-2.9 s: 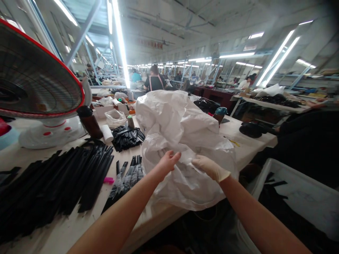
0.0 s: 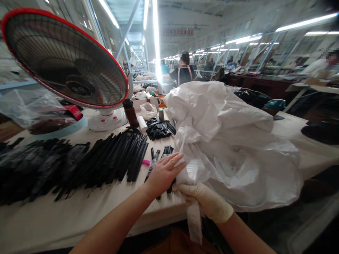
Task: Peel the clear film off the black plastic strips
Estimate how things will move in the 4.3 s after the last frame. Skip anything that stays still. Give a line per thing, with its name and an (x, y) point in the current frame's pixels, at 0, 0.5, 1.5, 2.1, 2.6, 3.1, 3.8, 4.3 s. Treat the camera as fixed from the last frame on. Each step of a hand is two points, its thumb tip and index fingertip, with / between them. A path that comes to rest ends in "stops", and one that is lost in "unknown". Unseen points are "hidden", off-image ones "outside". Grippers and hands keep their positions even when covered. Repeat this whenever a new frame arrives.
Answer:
bunch of clear film sleeves: (191, 185) (204, 166) hidden (197, 167) (186, 174) (184, 176) (185, 176) (196, 166)
bunch of black plastic strips: hidden (133, 150) (159, 179) (159, 175) (155, 176) (144, 173) (164, 160) (152, 174)
left hand: (180, 172)/(190, 167) (141, 161)/(138, 158) (157, 194)/(153, 198) (167, 185)/(162, 187) (160, 188)/(155, 193) (145, 177)/(145, 177) (169, 172)/(168, 171) (162, 177)/(160, 177)
right hand: (176, 186)/(174, 181) (198, 160)/(194, 160) unknown

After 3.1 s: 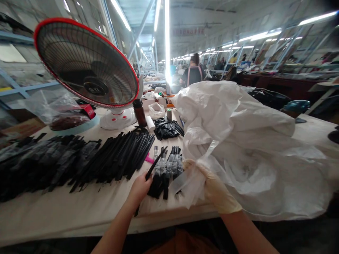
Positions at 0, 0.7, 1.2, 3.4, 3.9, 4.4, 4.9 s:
bunch of clear film sleeves: (192, 176) (193, 177) (205, 168) (187, 181) (202, 171) (194, 173) (203, 165)
bunch of black plastic strips: (150, 171) (172, 160) (160, 172) (160, 169) (166, 180) (175, 168) (170, 181)
left hand: (152, 175)/(152, 175) (177, 172)/(175, 171) (170, 176)/(168, 176) (164, 172)/(164, 175) (168, 185)/(167, 183) (187, 176)/(181, 173) (168, 193)/(168, 190)
right hand: (193, 164)/(189, 161) (178, 178)/(179, 185) (200, 157)/(200, 167) (189, 162)/(184, 164) (196, 159)/(195, 168) (189, 165)/(185, 170) (199, 156)/(199, 161)

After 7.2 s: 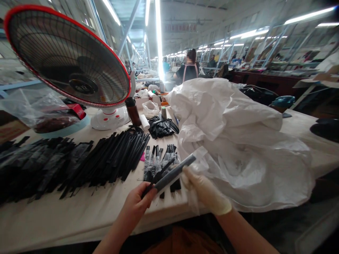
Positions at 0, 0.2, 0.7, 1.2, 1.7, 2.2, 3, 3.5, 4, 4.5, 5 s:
bunch of clear film sleeves: (195, 171) (187, 172) (189, 173) (182, 183) (190, 173) (190, 172) (186, 174) (188, 176) (186, 177) (193, 172) (197, 169)
bunch of black plastic strips: (162, 179) (165, 175) (159, 171) (170, 179) (164, 182) (167, 184) (168, 186) (170, 187) (162, 177) (171, 187) (164, 189)
left hand: (161, 187)/(160, 192) (162, 186)/(159, 194) (159, 175)/(158, 183) (173, 180)/(170, 185) (178, 181)/(175, 178) (177, 181)/(174, 182) (181, 183)/(176, 185) (184, 185)/(177, 185) (177, 177)/(170, 180) (166, 192)/(169, 192) (160, 193)/(161, 188)
right hand: (175, 170)/(176, 179) (179, 165)/(182, 180) (180, 165)/(177, 166) (183, 162)/(176, 164) (176, 172)/(175, 176) (175, 175)/(172, 168) (177, 179)/(172, 171) (179, 177)/(179, 181) (182, 173)/(180, 174) (189, 159)/(190, 169) (190, 162)/(193, 172)

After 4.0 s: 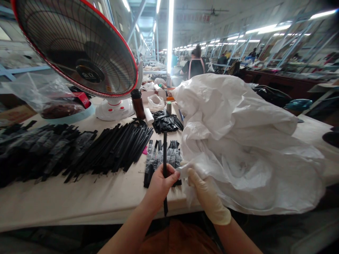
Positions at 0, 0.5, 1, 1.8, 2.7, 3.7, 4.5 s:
bunch of clear film sleeves: (190, 173) (197, 169) (202, 166) (195, 169) (189, 172) (181, 172) (202, 165)
bunch of black plastic strips: (165, 171) (173, 181) (166, 182) (178, 165) (157, 170) hidden hidden
left hand: (181, 172)/(173, 174) (168, 186)/(171, 186) (162, 186)/(163, 181) (164, 178)/(164, 170) (153, 161)/(153, 169) (168, 169)/(167, 174) (139, 148)/(136, 145)
right hand: (186, 169)/(184, 170) (194, 156)/(194, 165) (195, 159)/(197, 169) (178, 169)/(173, 163) (187, 159)/(184, 156) (174, 168)/(173, 174) (193, 158)/(194, 167)

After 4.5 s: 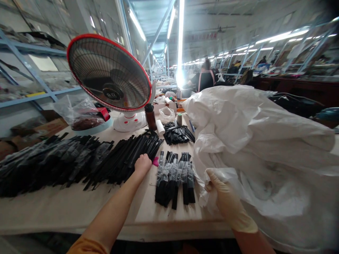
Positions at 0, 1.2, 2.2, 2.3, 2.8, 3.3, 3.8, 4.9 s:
bunch of clear film sleeves: (218, 182) (224, 169) (222, 175) (222, 174) (222, 176) (215, 180) (213, 173) hidden
bunch of black plastic strips: (147, 150) (171, 196) (163, 200) (164, 200) (167, 203) (173, 191) (170, 186) (159, 179)
left hand: (152, 158)/(149, 155) (166, 215)/(164, 220) (154, 219)/(151, 229) (155, 221)/(154, 228) (158, 227)/(159, 230) (174, 212)/(170, 205) (179, 201)/(172, 202) (167, 185)/(163, 187)
right hand: (208, 173)/(209, 184) (218, 164)/(219, 176) (214, 170)/(217, 183) (215, 169)/(216, 181) (214, 169)/(217, 180) (194, 183)/(197, 194) (202, 172)/(195, 178) unknown

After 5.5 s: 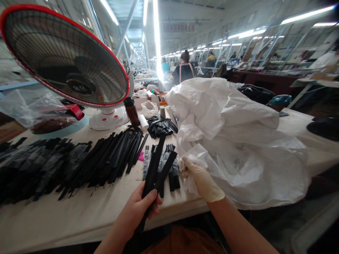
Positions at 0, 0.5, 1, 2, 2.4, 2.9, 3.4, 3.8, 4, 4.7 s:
bunch of clear film sleeves: (192, 164) (193, 162) (194, 162) (185, 171) (182, 170) (187, 171) (192, 167) (195, 165) (194, 168) (191, 172)
bunch of black plastic strips: (154, 180) (161, 176) (150, 179) (157, 172) (159, 174) (155, 173) (157, 194) (155, 193) (155, 193) (161, 187)
left hand: (159, 188)/(156, 191) (164, 188)/(161, 192) (159, 188)/(154, 192) (166, 173)/(165, 172) (170, 179)/(167, 177) (160, 177)/(162, 179) (150, 205)/(152, 202) (146, 205)/(148, 199) (144, 206)/(148, 197) (160, 192)/(160, 188)
right hand: (184, 157)/(185, 168) (173, 169)/(174, 174) (182, 159)/(178, 167) (189, 155)/(178, 159) (173, 172)/(177, 182) (183, 164)/(183, 170) unknown

